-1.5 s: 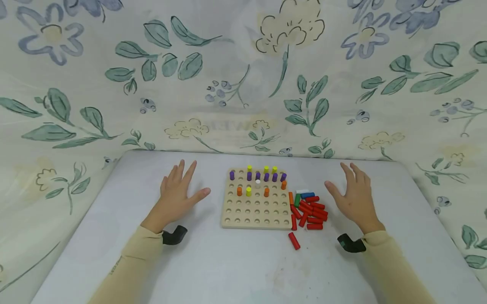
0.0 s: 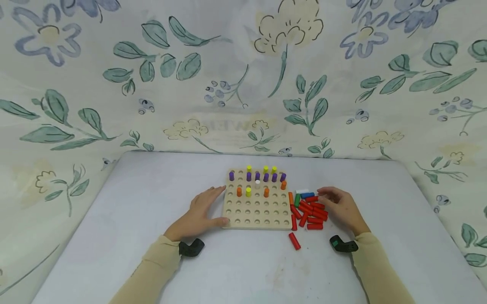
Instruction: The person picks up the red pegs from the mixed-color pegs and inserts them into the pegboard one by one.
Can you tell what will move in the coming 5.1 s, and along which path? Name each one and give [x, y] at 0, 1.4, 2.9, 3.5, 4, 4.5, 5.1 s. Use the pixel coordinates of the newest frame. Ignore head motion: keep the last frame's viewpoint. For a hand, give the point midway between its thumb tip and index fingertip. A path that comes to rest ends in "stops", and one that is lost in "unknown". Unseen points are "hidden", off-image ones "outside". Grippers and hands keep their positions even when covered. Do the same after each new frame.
red peg: [312, 199] [313, 199] [319, 195] [316, 194] [311, 192] [300, 190] [290, 192]
right hand: [305, 194] [304, 198] [308, 188] [305, 186] [299, 184] [288, 186] [277, 188]

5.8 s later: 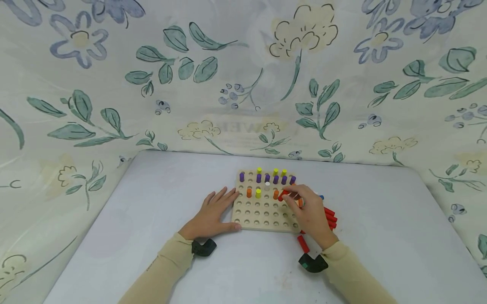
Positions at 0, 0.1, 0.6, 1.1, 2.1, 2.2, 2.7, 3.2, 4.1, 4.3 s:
red peg: [283, 196] [280, 197] [268, 198] [258, 198] [240, 205] stops
right hand: [270, 193] [267, 193] [255, 194] [243, 194] [226, 202] stops

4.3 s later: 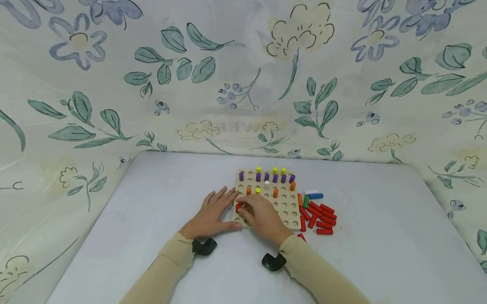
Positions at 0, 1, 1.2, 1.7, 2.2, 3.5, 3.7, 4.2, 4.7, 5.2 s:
right hand: [226, 204] [244, 204] [249, 205] [261, 212] [274, 215] [285, 238] stops

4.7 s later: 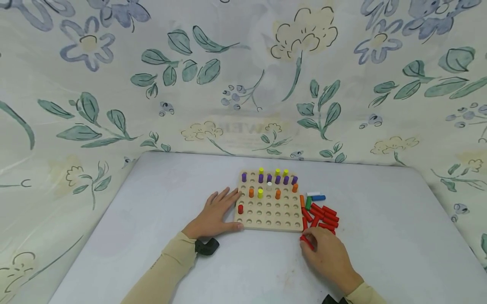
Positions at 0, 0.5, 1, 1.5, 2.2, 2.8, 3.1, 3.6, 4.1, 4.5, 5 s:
red peg: [306, 241] [307, 240] [307, 237] [306, 231] [299, 225] [291, 218] [286, 216] [279, 216] [269, 215] [263, 213] [254, 212]
right hand: [287, 239] [288, 236] [289, 234] [289, 232] [283, 225] [275, 219] [270, 218] [263, 217] [254, 215] [248, 214] [240, 212]

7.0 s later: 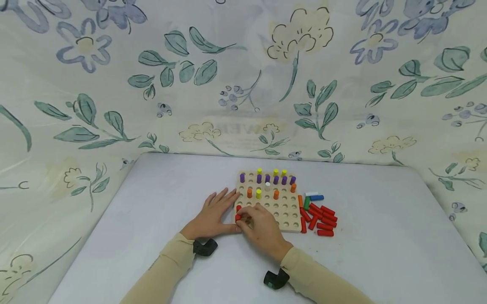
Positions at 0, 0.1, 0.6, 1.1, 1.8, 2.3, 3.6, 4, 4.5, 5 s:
right hand: [226, 217] [226, 217] [226, 217] [227, 215] [234, 206] [244, 198] [288, 199] [306, 200] [316, 201] [316, 204]

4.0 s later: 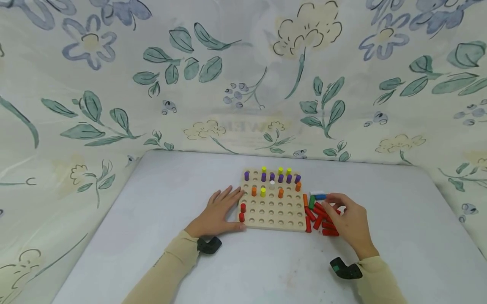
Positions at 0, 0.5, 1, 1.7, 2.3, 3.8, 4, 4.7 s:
red peg: [333, 210] [333, 210] [333, 210] [333, 210] [332, 212] [338, 203] [338, 202] [334, 200]
right hand: [311, 199] [321, 200] [321, 203] [321, 207] [320, 209] [326, 201] [326, 199] [321, 198]

